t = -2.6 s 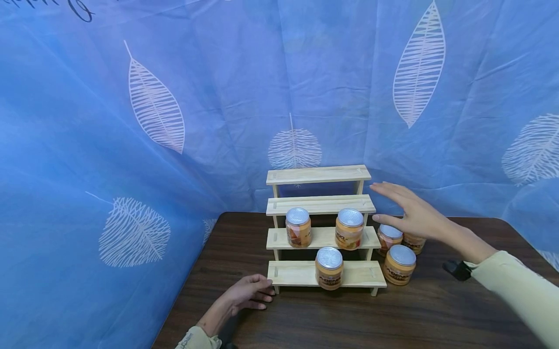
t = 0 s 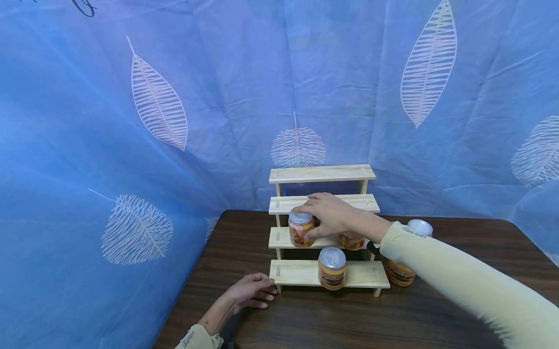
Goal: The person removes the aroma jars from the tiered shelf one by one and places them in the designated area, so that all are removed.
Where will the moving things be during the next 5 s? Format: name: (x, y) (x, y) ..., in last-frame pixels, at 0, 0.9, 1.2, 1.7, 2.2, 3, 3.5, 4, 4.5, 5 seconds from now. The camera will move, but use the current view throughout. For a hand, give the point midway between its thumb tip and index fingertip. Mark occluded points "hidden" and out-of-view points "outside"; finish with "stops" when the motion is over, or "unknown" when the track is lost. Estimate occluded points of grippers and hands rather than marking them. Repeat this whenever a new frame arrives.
orange aroma jar with red-patterned label and silver lid: (301, 229) (302, 229) (302, 228) (301, 221) (316, 199) (354, 181) (391, 183) (417, 193) (441, 217) (454, 245)
right hand: (305, 224) (302, 221) (301, 220) (300, 213) (316, 191) (357, 172) (393, 173) (422, 183) (446, 208) (461, 234)

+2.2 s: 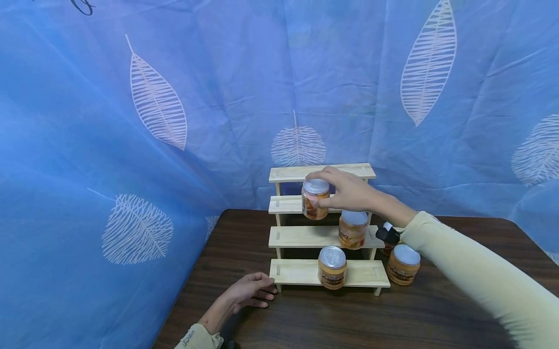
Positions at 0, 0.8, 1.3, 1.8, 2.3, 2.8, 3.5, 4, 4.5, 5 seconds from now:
orange aroma jar with red-patterned label and silver lid: (315, 199) (354, 180) (390, 182) (416, 193) (441, 216) (453, 244) (443, 261) (437, 264) (436, 264) (433, 268)
right hand: (316, 190) (357, 171) (393, 172) (422, 182) (446, 207) (461, 233) (449, 252) (442, 256) stops

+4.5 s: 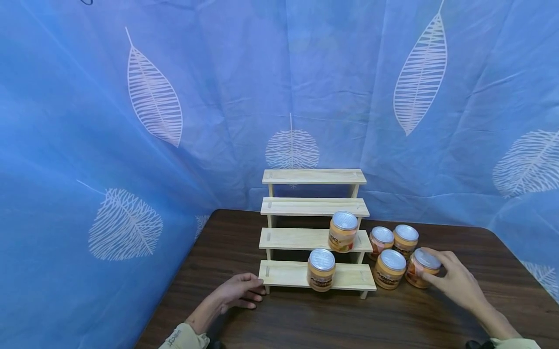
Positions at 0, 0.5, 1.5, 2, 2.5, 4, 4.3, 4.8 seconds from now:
orange aroma jar with silver lid: (343, 233) (343, 233) (343, 233) (343, 233) (343, 231) (359, 224) (372, 229) (394, 248)
right hand: (427, 260) (428, 257) (381, 219) (358, 224) (349, 227) (363, 219) (377, 222) (399, 243)

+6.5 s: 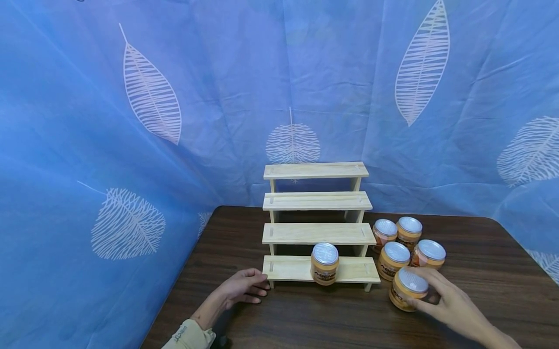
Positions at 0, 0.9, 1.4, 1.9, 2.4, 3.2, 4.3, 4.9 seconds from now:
right hand: (414, 283) (407, 285) (413, 263) (383, 242) (351, 242) (332, 255) (327, 261) (325, 258)

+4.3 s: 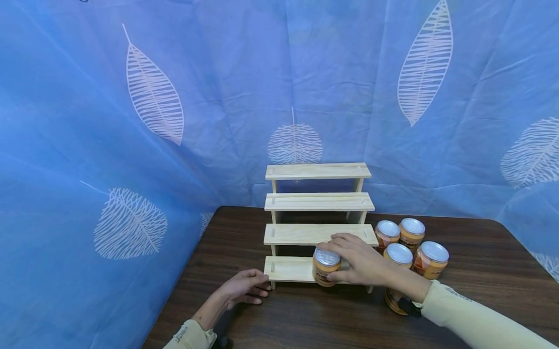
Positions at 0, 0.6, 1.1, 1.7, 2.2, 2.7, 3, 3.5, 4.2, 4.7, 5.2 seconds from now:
orange aroma jar with silver lid: (327, 266) (326, 265) (327, 256) (344, 247) (375, 243) (399, 241) (419, 243) (449, 256) (456, 286) (451, 296) (446, 298)
right hand: (329, 262) (327, 260) (329, 251) (349, 242) (382, 237) (406, 237) (426, 237) (457, 249) (464, 279) (459, 290) (453, 293)

